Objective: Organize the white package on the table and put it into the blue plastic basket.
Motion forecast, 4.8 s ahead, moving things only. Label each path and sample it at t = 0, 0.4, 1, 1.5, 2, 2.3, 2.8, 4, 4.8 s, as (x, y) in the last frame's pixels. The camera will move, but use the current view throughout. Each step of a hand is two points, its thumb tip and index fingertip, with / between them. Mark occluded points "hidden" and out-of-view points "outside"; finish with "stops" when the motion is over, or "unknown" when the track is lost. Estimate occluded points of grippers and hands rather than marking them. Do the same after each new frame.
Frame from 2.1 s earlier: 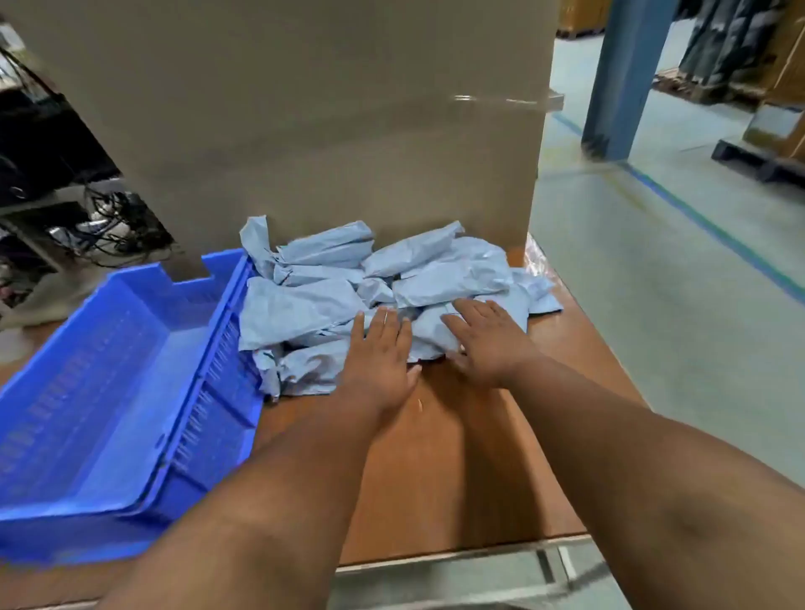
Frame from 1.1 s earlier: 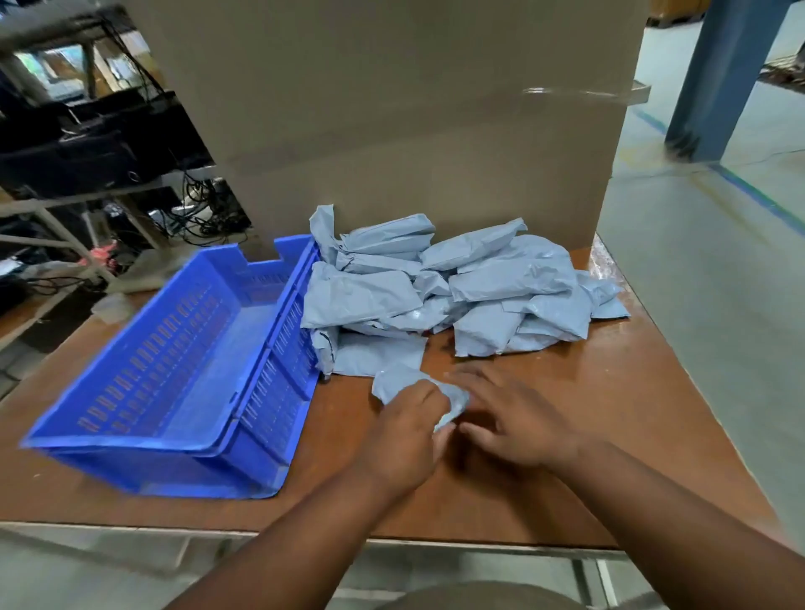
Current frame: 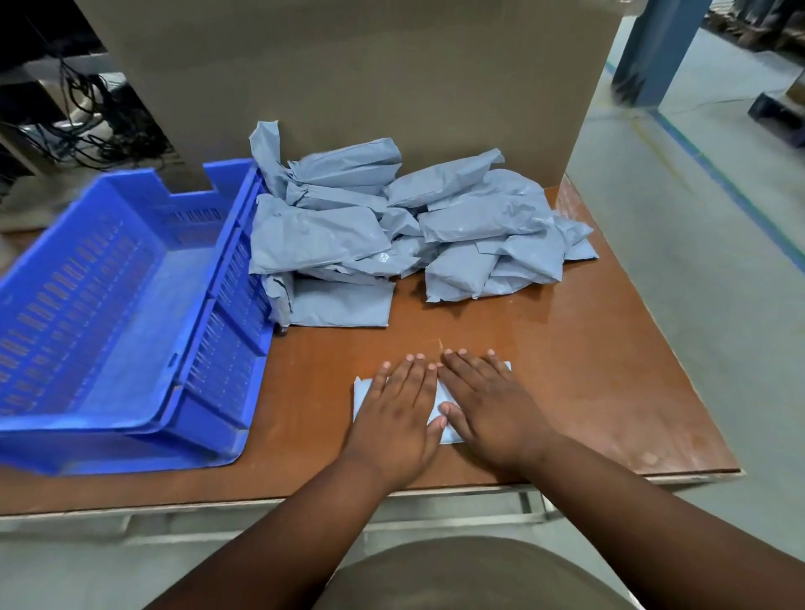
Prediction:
white plastic mailer package: (434, 402) (426, 406) (448, 406) (431, 410) (445, 411) (446, 410) (459, 423) (441, 417) (463, 385)
left hand: (441, 412)/(429, 369) (412, 416)/(400, 368) (388, 418)/(381, 374) (389, 420)/(379, 373) (457, 405)/(447, 367) (411, 416)/(390, 370) (433, 414)/(428, 365) (407, 434)/(384, 378) (425, 371)/(409, 359)
right hand: (445, 403)/(443, 366) (441, 404)/(440, 363) (398, 418)/(396, 380) (473, 407)/(476, 359) (465, 396)/(462, 359) (478, 405)/(475, 357) (474, 409)/(477, 385) (483, 424)/(483, 370) (478, 353)/(484, 347)

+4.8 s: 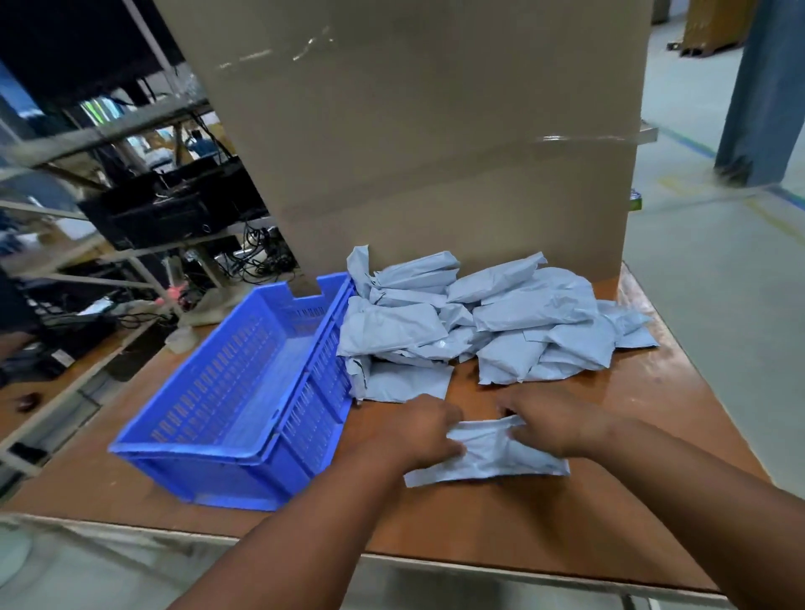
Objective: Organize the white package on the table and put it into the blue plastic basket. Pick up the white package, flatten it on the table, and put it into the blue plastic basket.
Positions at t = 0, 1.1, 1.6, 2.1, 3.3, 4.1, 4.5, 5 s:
white plastic mailer package: (485, 453) (236, 345) (265, 324) (269, 334) (258, 358) stops
white plastic mailer package: (390, 327) (390, 327) (390, 327) (390, 327) (409, 327) (479, 365) (515, 471) (520, 474)
left hand: (462, 442)/(450, 430) (236, 339)/(224, 335) (254, 341)/(257, 339) (259, 336)/(260, 335) (390, 347)/(390, 318) (427, 400)/(442, 375) (511, 508)/(509, 470) (517, 482)/(513, 444)
right hand: (511, 429)/(513, 423) (269, 313)/(260, 306) (294, 345)/(291, 342) (296, 347)/(294, 347) (425, 343)/(425, 331) (504, 368)/(512, 340) (562, 490)/(562, 457) (552, 456)/(550, 415)

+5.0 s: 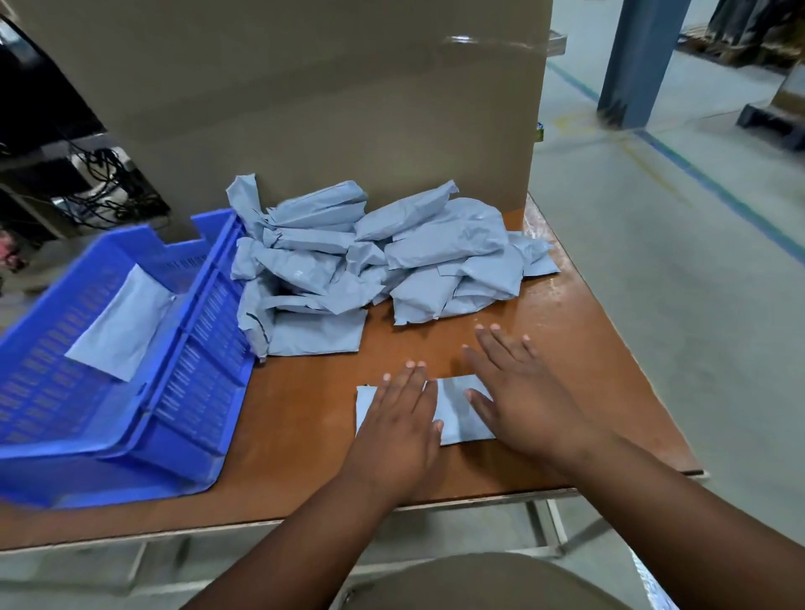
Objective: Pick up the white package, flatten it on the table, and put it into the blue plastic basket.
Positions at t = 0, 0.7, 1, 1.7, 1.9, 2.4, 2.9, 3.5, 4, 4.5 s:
white plastic mailer package: (440, 410) (438, 416) (431, 414) (431, 413) (421, 417) (436, 412) (433, 409) (434, 407) (428, 410) (435, 408)
left hand: (437, 419)/(432, 382) (452, 402)/(441, 363) (420, 410)/(412, 370) (395, 413)/(386, 376) (370, 418)/(352, 381) (454, 455)/(438, 401) (396, 431)/(383, 385) (418, 422)/(418, 377) (373, 419)/(358, 384) (407, 422)/(394, 380)
right hand: (470, 389)/(467, 349) (457, 387)/(456, 351) (429, 383)/(427, 344) (428, 400)/(429, 363) (464, 405)/(463, 361) (475, 458)/(467, 404) (425, 442)/(421, 394) (430, 409)/(422, 366) (485, 403)/(489, 362) (462, 431)/(462, 378)

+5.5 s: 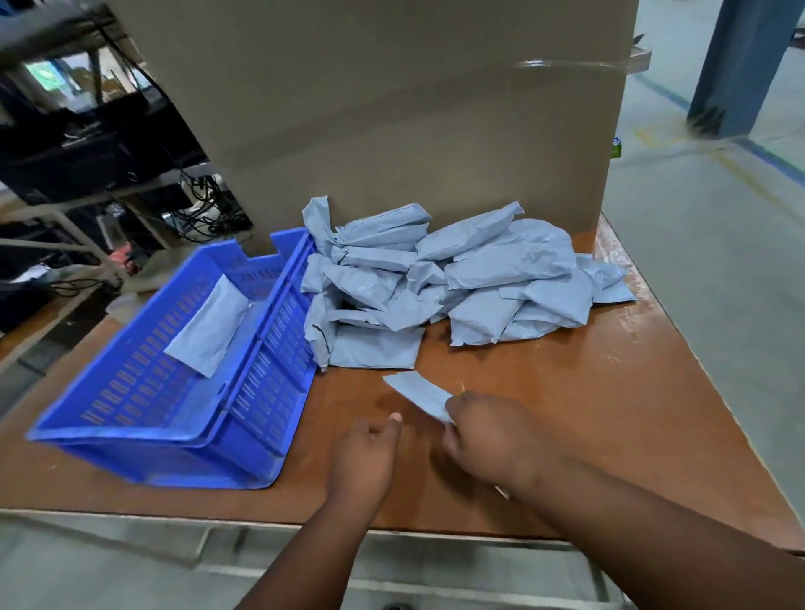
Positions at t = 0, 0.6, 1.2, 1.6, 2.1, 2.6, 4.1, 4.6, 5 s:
white plastic mailer package: (440, 406) (320, 323) (170, 319) (195, 309) (214, 322) hidden (219, 323) stops
white plastic mailer package: (406, 309) (406, 309) (406, 309) (406, 309) (406, 309) (406, 309) (433, 341) (502, 430) (503, 436)
left hand: (395, 414)/(388, 434) (333, 374)/(332, 359) (149, 311)/(143, 307) (179, 311)/(182, 309) (195, 323)/(195, 315) (205, 285)/(208, 285) (485, 396)/(466, 387) (497, 466)/(487, 423) (490, 476)/(484, 418)
right hand: (447, 424)/(457, 425) (332, 346)/(319, 347) (196, 301)/(183, 286) (218, 301)/(219, 299) (230, 316)/(238, 315) (233, 267)/(242, 276) (480, 370)/(472, 354) (557, 420)/(531, 382) (578, 422)/(567, 391)

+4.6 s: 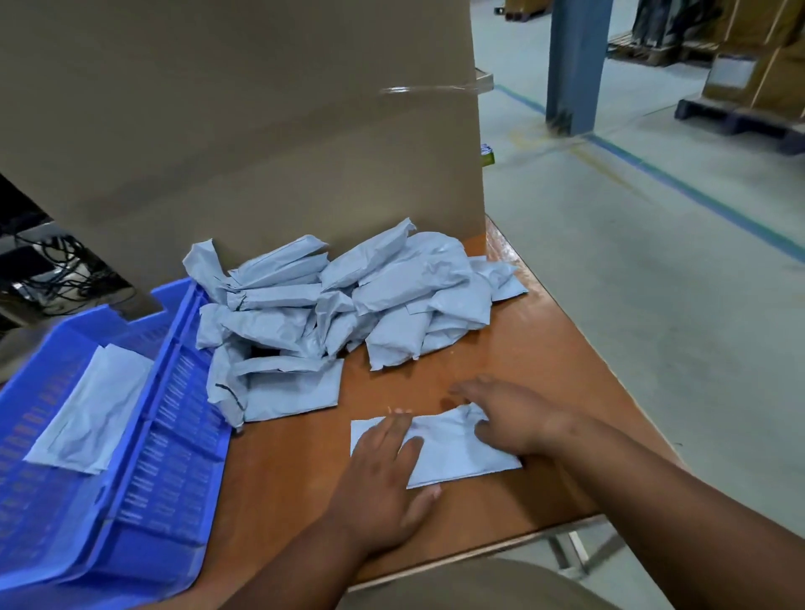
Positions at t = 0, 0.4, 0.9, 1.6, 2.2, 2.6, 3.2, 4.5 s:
white plastic mailer package: (436, 445) (438, 452) (432, 454) (421, 457) (441, 452) (426, 454) stops
left hand: (435, 486)/(419, 444) (430, 499)/(415, 440) (452, 422)/(433, 391) (404, 432)/(390, 394) (396, 456)/(381, 416) (443, 482)/(433, 433) (441, 491)/(425, 439) (409, 488)/(401, 436)
right hand: (481, 424)/(453, 392) (500, 420)/(486, 393) (461, 412)/(459, 376) (421, 424)/(410, 388) (408, 454)/(400, 421) (466, 473)/(452, 430) (467, 483)/(450, 436) (454, 440)/(439, 397)

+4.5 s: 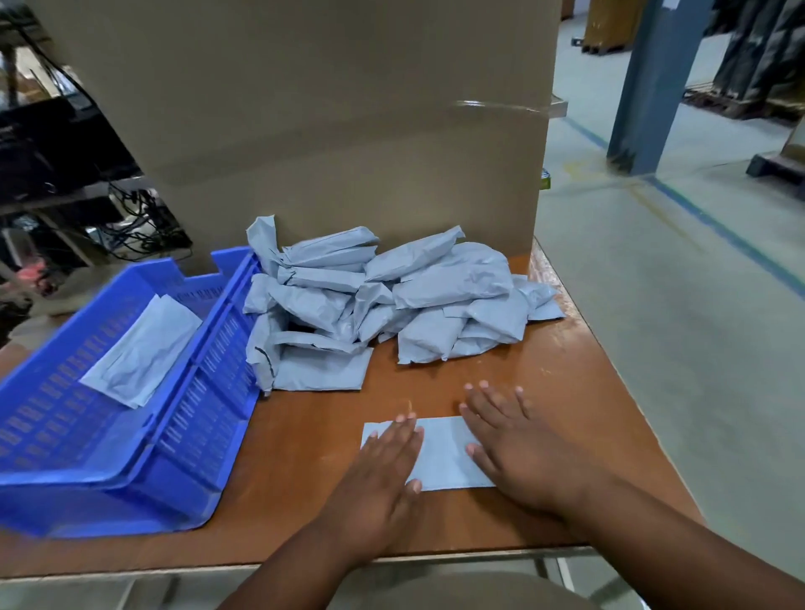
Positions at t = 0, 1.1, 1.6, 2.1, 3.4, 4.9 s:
white plastic mailer package: (440, 453) (386, 422) (205, 336) (114, 331) (151, 341) (151, 341)
white plastic mailer package: (314, 341) (314, 341) hidden hidden (272, 328) (435, 450)
left hand: (417, 477)/(418, 428) (366, 422)/(356, 459) (184, 381)/(183, 383) (58, 346)/(34, 362) (201, 288)/(181, 294) (420, 478)/(412, 418)
right hand: (469, 442)/(460, 399) (397, 416)/(406, 401) (229, 340)/(230, 334) (146, 310)/(146, 312) (269, 329)/(272, 317) (466, 478)/(451, 447)

